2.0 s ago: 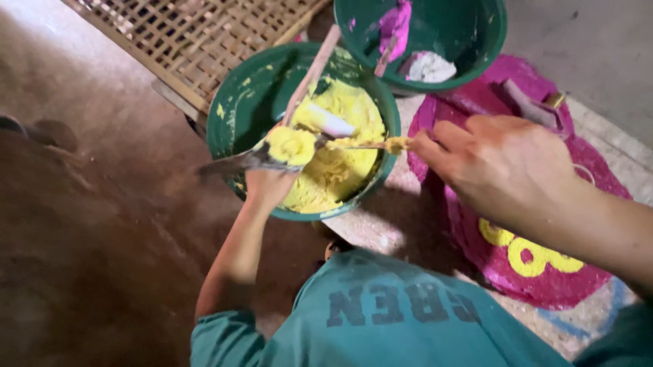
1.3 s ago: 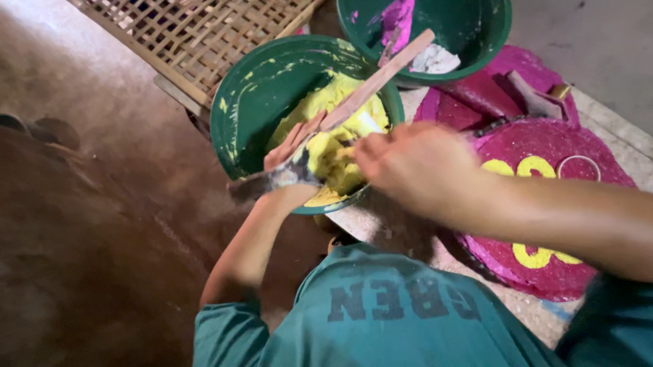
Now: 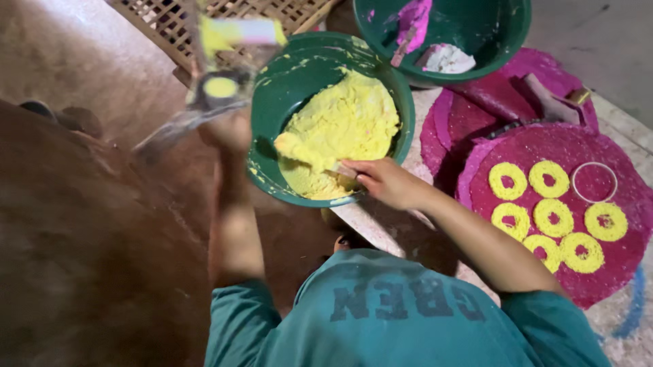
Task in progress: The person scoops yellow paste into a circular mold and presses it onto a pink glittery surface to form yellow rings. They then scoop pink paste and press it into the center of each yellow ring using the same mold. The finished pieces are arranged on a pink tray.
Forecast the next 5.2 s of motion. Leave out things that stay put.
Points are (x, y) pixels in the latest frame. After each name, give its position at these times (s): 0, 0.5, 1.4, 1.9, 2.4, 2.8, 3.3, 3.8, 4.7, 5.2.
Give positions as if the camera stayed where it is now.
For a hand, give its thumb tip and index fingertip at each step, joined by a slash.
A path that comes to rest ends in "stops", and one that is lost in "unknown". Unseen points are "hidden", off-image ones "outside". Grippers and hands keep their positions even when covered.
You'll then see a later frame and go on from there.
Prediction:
dark wooden press mold with brass nozzle: (219, 94) (450, 208) (637, 269) outside (580, 232) (606, 181) (576, 171) (570, 155) outside outside
wooden plunger with yellow-stained white piston: (219, 33) hidden outside outside outside outside outside outside outside outside
yellow-stained spatula: (329, 163) (333, 188) stops
thin white ring: (595, 182) (595, 182) (595, 182) (595, 182) (595, 182) (595, 182) (595, 182) (595, 182) (537, 193) (507, 237)
pink mesh sheet with yellow paste rings: (556, 212) (556, 212) (556, 212) (543, 228) (564, 224) stops
round dark-rimmed tray lined with pink mesh: (552, 214) (552, 214) (552, 214) (538, 228) (556, 225) stops
left hand: (278, 106)/(257, 75) (448, 239)/(468, 211) (561, 211)/(568, 190) (473, 179)/(478, 169) (535, 146)/(569, 157) (571, 99)/(585, 106) (529, 108)/(538, 114) (532, 88)/(540, 99) (531, 214)/(555, 158) (498, 260)/(521, 204)
right hand: (354, 178)/(341, 160) outside/(632, 112) (632, 356)/(602, 310) outside/(637, 320) (626, 296)/(553, 287) (647, 219)/(596, 247) (605, 200)/(582, 233) (590, 192)/(568, 215) outside outside

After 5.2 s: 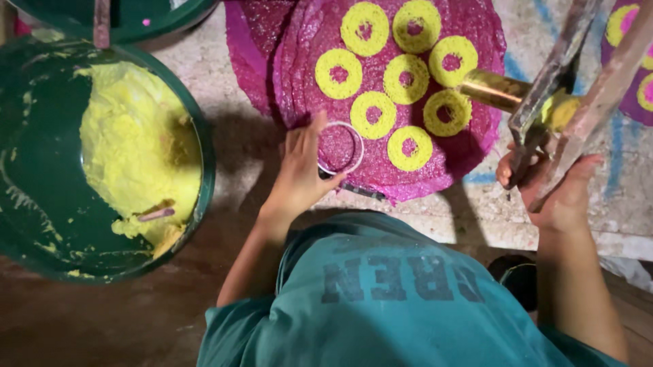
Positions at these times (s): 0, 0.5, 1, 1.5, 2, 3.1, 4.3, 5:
dark wooden press mold with brass nozzle: (543, 102) (426, 26) outside outside stops
wooden plunger with yellow-stained white piston: (594, 107) (460, 13) outside outside stops
pink-stained wooden press mold with brass nozzle: outside outside outside outside outside (324, 77) outside (82, 238)
wooden plunger with pink-stained white piston: outside outside outside outside outside (331, 54) outside (161, 161)
thin white ring: (338, 148) (274, 192) (266, 200) (270, 191) stops
left hand: (345, 174)/(321, 110) (289, 210)/(250, 161) (280, 211)/(242, 177) (283, 198)/(248, 169) (283, 181)/(257, 148) outside/(268, 23) (25, 342)/(62, 322) (160, 239)/(166, 235)
right hand: (609, 157)/(528, 133) (454, 72)/(432, 79) outside outside outside (375, 65)/(391, 85) (249, 287)/(242, 250) (194, 227)/(144, 254)

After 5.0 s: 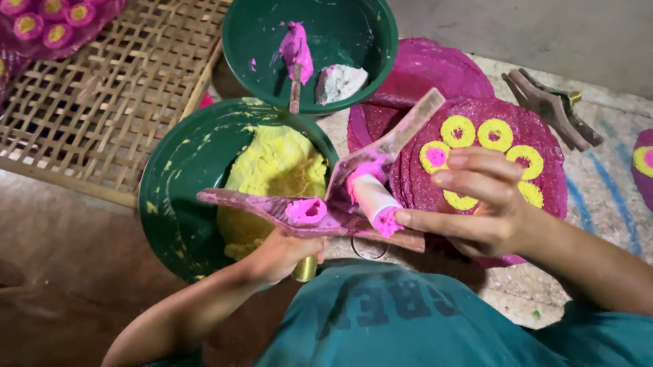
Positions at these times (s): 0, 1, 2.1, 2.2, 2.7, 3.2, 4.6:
pink-stained wooden press mold with brass nozzle: (305, 216) (249, 66) (223, 46) (211, 54) (288, 147) (288, 171) (256, 193)
wooden plunger with pink-stained white piston: (369, 175) (241, 9) outside outside (330, 84) (316, 101) (285, 116)
pink-stained spatula: (296, 86) (337, 28) (312, 72) (347, 63) (372, 124) (378, 168) (335, 166)
left hand: (323, 241)/(327, 239) (265, 50)/(244, 35) (246, 42)/(239, 40) (228, 47)/(211, 36) (313, 156)/(305, 129) (300, 169)/(283, 129) (261, 182)/(241, 141)
right hand: (428, 211)/(401, 219) (355, 39)/(352, 33) (333, 77)/(318, 78) (367, 69)/(357, 69) (349, 152)/(326, 136) (330, 188)/(320, 172) (396, 193)/(369, 164)

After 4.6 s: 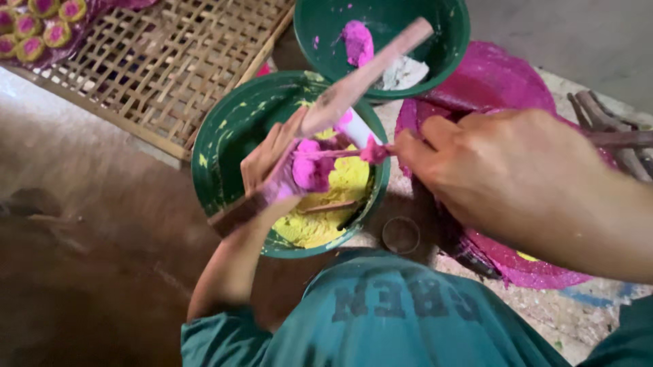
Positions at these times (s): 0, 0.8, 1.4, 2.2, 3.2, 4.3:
pink-stained wooden press mold with brass nozzle: (301, 171) (273, 121) (233, 85) (356, 191) (622, 230) (594, 233)
wooden plunger with pink-stained white piston: (342, 100) (280, 43) (225, 22) (498, 147) outside (646, 223)
pink-stained spatula: (393, 151) (331, 152) (330, 140) (360, 95) stops
pink mesh sheet with yellow paste rings: (531, 209) (531, 209) (531, 209) (531, 209) (538, 208) (565, 208)
round dark-rimmed tray lined with pink mesh: (524, 212) (524, 212) (524, 212) (524, 212) (532, 211) (560, 210)
left hand: (312, 158)/(302, 114) (290, 119)/(259, 81) (242, 97)/(222, 73) (389, 216)/(389, 193) (462, 240)/(434, 206) (557, 165)/(580, 163)
right hand: (457, 185)/(433, 152) (352, 177)/(333, 146) (369, 156)/(350, 136) (493, 154)/(481, 94) (596, 325)/(607, 302) outside/(629, 286)

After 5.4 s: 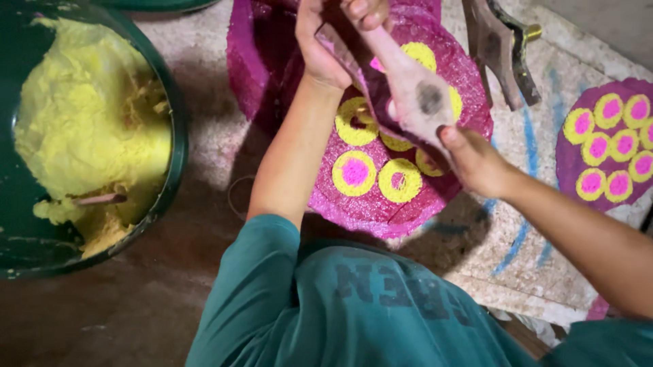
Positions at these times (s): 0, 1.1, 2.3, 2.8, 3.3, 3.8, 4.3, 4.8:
pink-stained wooden press mold with brass nozzle: (375, 92) (414, 106) (448, 150) (470, 136) (491, 102) (469, 82) (429, 46) (404, 3)
wooden plunger with pink-stained white piston: (420, 94) (456, 104) (498, 156) (510, 144) (538, 100) (507, 76) (466, 38) (450, 3)
left hand: outside/(343, 6) (376, 11)/(393, 24) (431, 51)/(449, 66) (453, 40)/(467, 61) outside/(486, 15) outside/(454, 2) outside outside
right hand: (444, 131)/(431, 153) (482, 136)/(461, 172) (513, 188)/(471, 209) (525, 170)/(503, 197) (554, 135)/(516, 166) (518, 109)/(504, 133) (481, 74)/(473, 92) (470, 37)/(455, 58)

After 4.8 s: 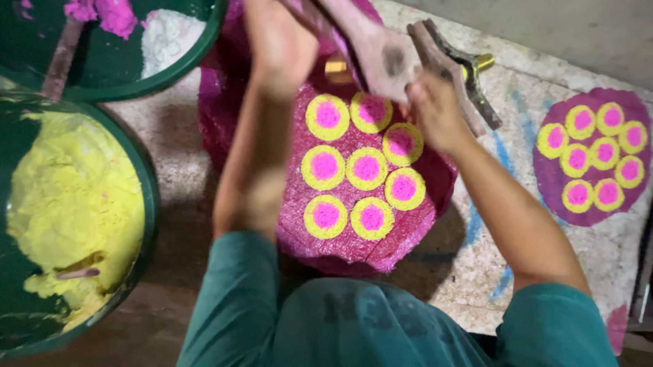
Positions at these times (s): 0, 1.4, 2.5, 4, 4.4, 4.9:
pink-stained wooden press mold with brass nozzle: (349, 59) (365, 31) stops
wooden plunger with pink-stained white piston: (386, 56) (350, 40) stops
thin white ring: (242, 249) (242, 249) (242, 249) (242, 249) (239, 251) (237, 271)
pink mesh sheet with yellow paste rings: (357, 168) (370, 175) (553, 249) (563, 234) stops
plain bright pink mesh sheet: hidden hidden (461, 238) (541, 155) (345, 162) (354, 181)
left hand: outside (276, 172)/(263, 157) (495, 199)/(510, 186) (252, 258)/(239, 247) (227, 252)/(218, 246) (259, 220)/(215, 176)
right hand: (410, 81)/(405, 97) (451, 153)/(459, 152) (617, 239)/(615, 237) (446, 169)/(431, 146) (356, 237)/(335, 215) (438, 124)/(420, 115)

